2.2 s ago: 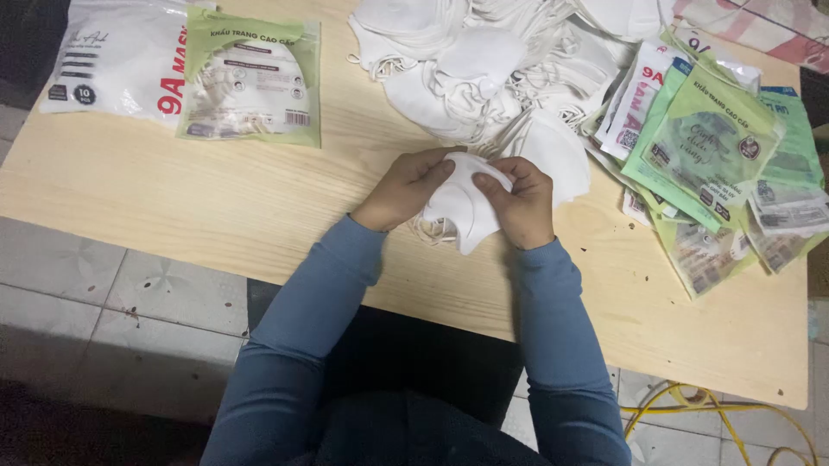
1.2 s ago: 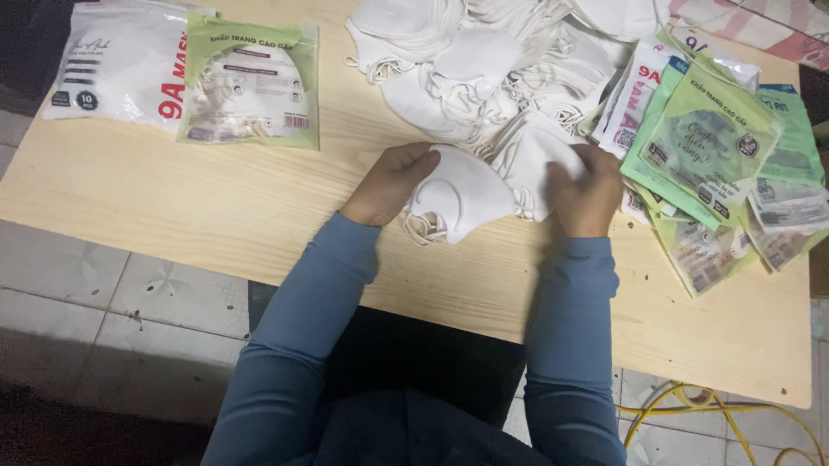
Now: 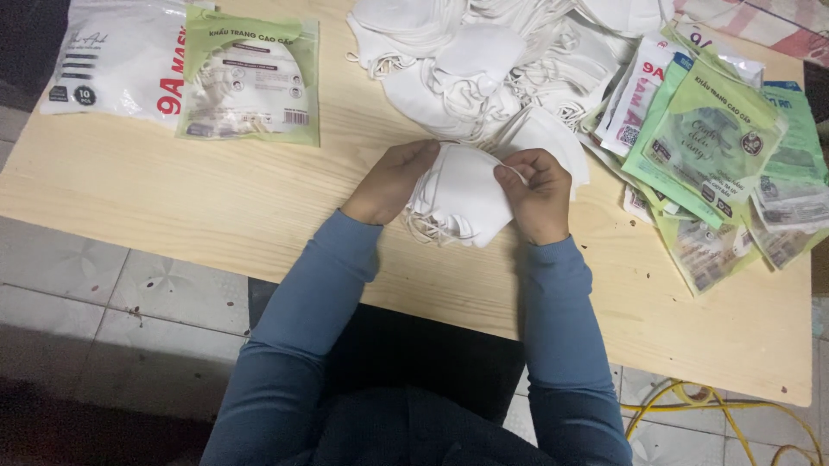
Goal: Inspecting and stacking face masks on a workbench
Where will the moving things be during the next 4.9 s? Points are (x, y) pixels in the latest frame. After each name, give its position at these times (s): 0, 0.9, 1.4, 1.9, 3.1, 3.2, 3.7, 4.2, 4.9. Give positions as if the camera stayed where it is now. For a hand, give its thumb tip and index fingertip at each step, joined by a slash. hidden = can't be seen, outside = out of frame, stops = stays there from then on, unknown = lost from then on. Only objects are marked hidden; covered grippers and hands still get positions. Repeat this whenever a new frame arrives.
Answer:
white face mask: (549, 142) (549, 142) (543, 148) (535, 173) (471, 195) (471, 195) hidden hidden hidden
white face mask: hidden hidden hidden hidden (546, 149) (545, 149) (507, 177) (467, 191) (469, 189)
left hand: (437, 140)/(455, 143) (447, 145)/(463, 147) (448, 160)/(460, 154) (441, 153)/(451, 148) (451, 162)/(462, 155) (449, 160)/(458, 153) (442, 150)/(449, 142) (447, 159)/(456, 151) (449, 161)/(457, 150)
right hand: (499, 166)/(507, 162) (490, 165)/(499, 160) (531, 168)/(574, 138) (558, 159)/(566, 158) (544, 163)/(592, 137) (547, 163)/(587, 135) (533, 159)/(543, 153) (488, 171)/(495, 169) (548, 166)/(585, 137)

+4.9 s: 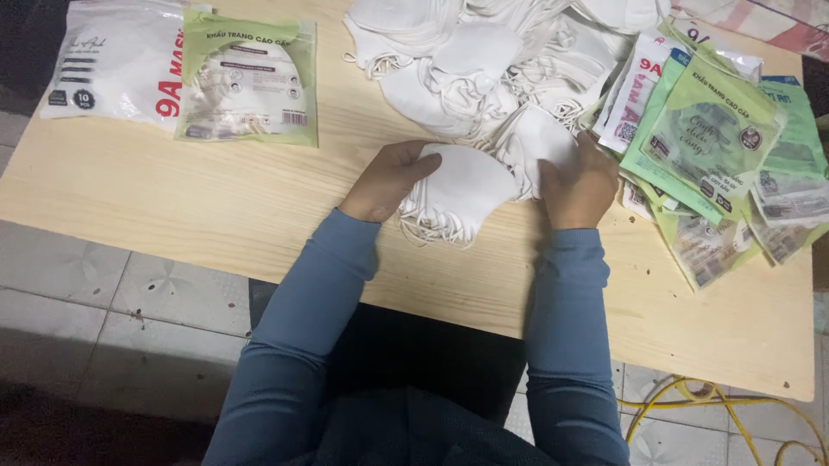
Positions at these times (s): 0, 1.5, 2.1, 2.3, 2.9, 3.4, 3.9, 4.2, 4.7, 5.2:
white face mask: (540, 145) (466, 186) hidden hidden hidden hidden hidden hidden hidden hidden
white face mask: hidden (536, 145) (517, 165) (469, 192) (467, 194) (465, 194) (463, 188) hidden hidden hidden
white face mask: hidden hidden hidden (539, 139) (535, 146) (532, 147) (543, 146) (501, 182) (469, 190) (472, 188)
right hand: (545, 163)/(582, 134) (540, 163)/(577, 138) (531, 149)/(543, 148) (481, 172)/(488, 166) (547, 162)/(579, 140) (555, 160)/(562, 157) (574, 146)/(585, 140) (522, 160)/(532, 156) (488, 173)/(497, 171) (542, 161)/(579, 135)

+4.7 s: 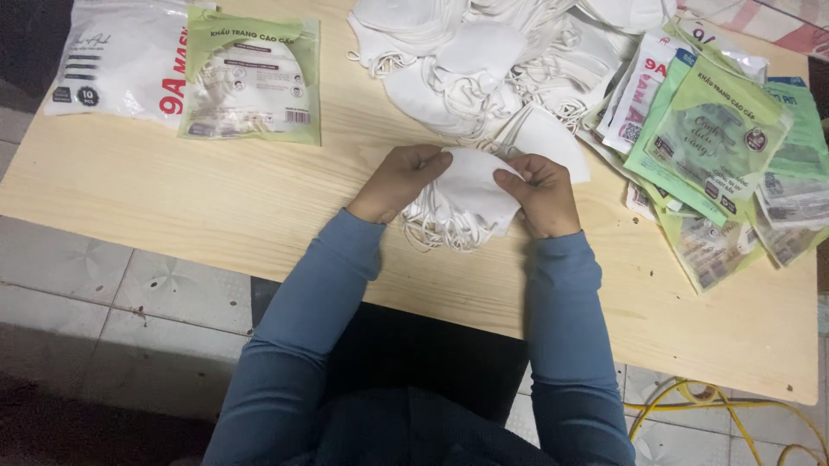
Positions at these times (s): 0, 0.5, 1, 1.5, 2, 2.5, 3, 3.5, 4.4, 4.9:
stack of white face masks: (462, 198) (464, 194) (458, 190) (448, 196) (457, 196) (462, 189) (458, 192) (440, 193) (460, 191) (459, 190)
white face mask: (549, 141) (546, 142) (553, 145) (484, 180) (474, 185) (470, 186) (466, 187) hidden hidden hidden
white face mask: hidden hidden hidden (545, 139) (545, 139) (542, 144) (540, 152) (494, 189) (471, 186) (468, 185)
left hand: (451, 155)/(457, 156) (443, 149)/(456, 151) (439, 147)/(434, 140) (436, 141)/(448, 144) (447, 151)/(459, 149) (437, 148)/(446, 141) (436, 151)/(445, 147) (433, 144)/(445, 145) (444, 149)/(454, 144) (442, 149)/(451, 146)
right hand: (492, 172)/(500, 170) (546, 161)/(583, 135) (583, 142)/(594, 139) (505, 168)/(512, 169) (493, 170)/(499, 175) (542, 165)/(581, 134) (571, 153)/(576, 151) (515, 164)/(520, 159) (542, 166)/(574, 140) (567, 151)/(588, 141)

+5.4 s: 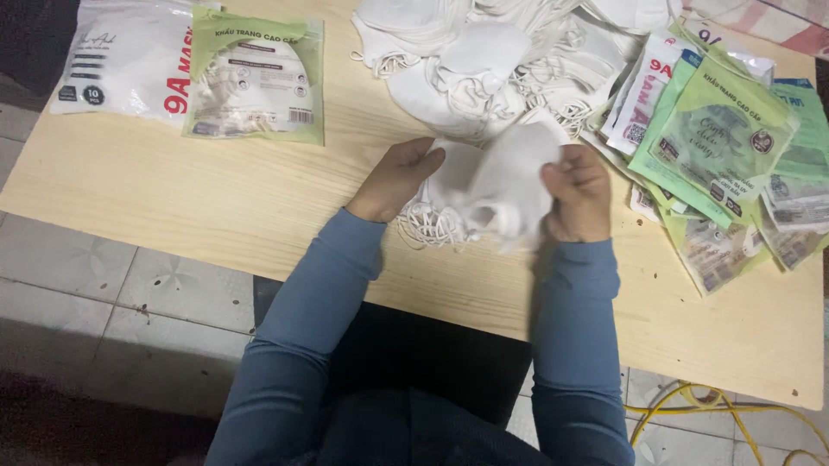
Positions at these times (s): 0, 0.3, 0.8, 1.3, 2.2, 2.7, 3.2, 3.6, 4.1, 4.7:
stack of white face masks: (449, 192) (459, 196) (463, 196) (461, 198) (469, 199) (456, 202) (461, 201) (459, 200) (449, 200) (469, 199)
white face mask: (517, 179) (481, 187) (476, 190) (481, 193) (477, 193) hidden hidden hidden hidden hidden
white face mask: hidden (541, 136) (541, 136) (541, 136) (536, 149) (521, 172) (476, 192) (469, 191) hidden hidden
white face mask: hidden hidden hidden hidden hidden hidden (534, 136) (534, 136) (520, 175) (478, 189)
left hand: (443, 148)/(453, 145) (446, 143)/(458, 144) (452, 151)/(464, 147) (442, 145)/(452, 145) (449, 167)/(453, 122) (448, 162)/(462, 152) (449, 149)/(461, 156) (450, 149)/(459, 155) (442, 142)/(452, 151) (454, 160)/(444, 156)
right hand: (544, 164)/(563, 153) (507, 173)/(517, 160) (502, 170)/(511, 161) (498, 170)/(505, 162) (559, 157)/(573, 142) (550, 155)/(564, 145) (500, 169)/(508, 160) (491, 169)/(505, 168) (557, 156)/(566, 156) (537, 159)/(561, 139)

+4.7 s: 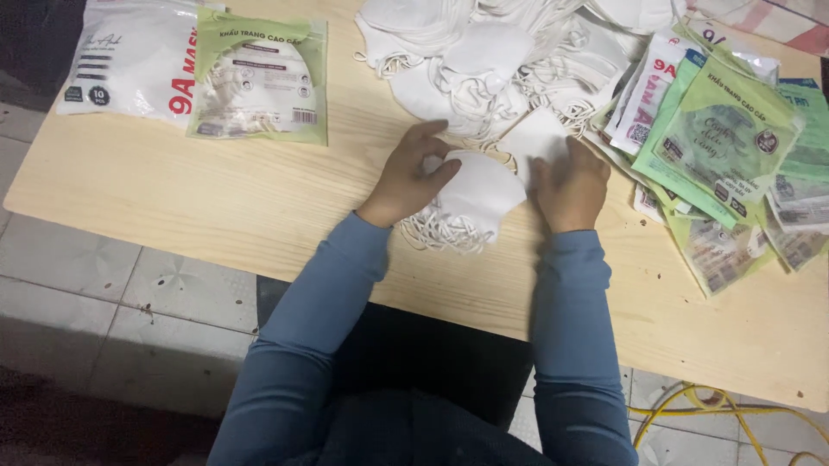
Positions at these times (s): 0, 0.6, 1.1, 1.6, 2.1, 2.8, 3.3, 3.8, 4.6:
stack of white face masks: (471, 199) (466, 189) (463, 199) (472, 186) (467, 194) (465, 201) (467, 193) (529, 154) (524, 150)
white face mask: (535, 141) (576, 137) (484, 186) (486, 170) (476, 184) hidden hidden hidden hidden
white face mask: hidden (525, 139) (525, 139) (540, 138) (569, 141) (477, 190) (437, 125) (453, 153) (436, 162)
white face mask: hidden hidden hidden hidden hidden hidden hidden (540, 140) (480, 173)
left hand: (457, 160)/(447, 156) (443, 142)/(456, 134) (455, 151)/(467, 147) (439, 142)/(455, 134) (447, 152)/(454, 143) (453, 158)/(456, 159) (390, 108)/(401, 99) (415, 124)/(430, 119) (434, 134)/(453, 129)
right hand: (540, 159)/(565, 139) (614, 143)/(622, 143) (506, 167)/(515, 157) (543, 167)/(574, 144) (608, 142)/(616, 141) (516, 157)/(510, 158) (449, 206)/(477, 153) (535, 164)/(568, 121) (482, 178)/(497, 168)

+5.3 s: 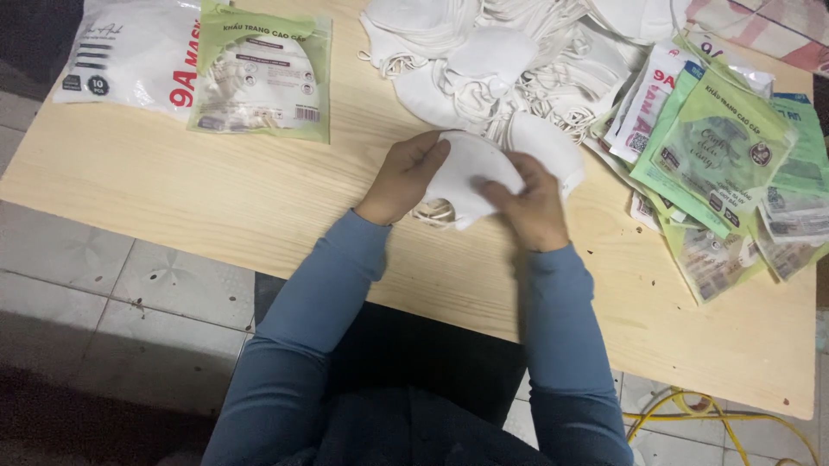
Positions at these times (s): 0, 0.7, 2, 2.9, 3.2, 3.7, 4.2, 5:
white face mask: (547, 145) (541, 145) (480, 181) (467, 188) (466, 186) hidden hidden hidden
white face mask: hidden hidden hidden (545, 156) (542, 156) (494, 189) (472, 191) (471, 195)
left hand: (446, 139)/(461, 134) (449, 149)/(463, 148) (441, 134)/(464, 133) (452, 153)/(464, 149) (453, 152)/(463, 149) (450, 144)/(460, 144) (453, 151)/(467, 146) (452, 159)/(469, 154)
right hand: (473, 184)/(488, 158) (541, 162)/(577, 137) (510, 164)/(522, 154) (543, 167)/(583, 144) (571, 161)/(576, 155) (520, 164)/(530, 162) (504, 169)/(511, 168) (545, 169)/(589, 138)

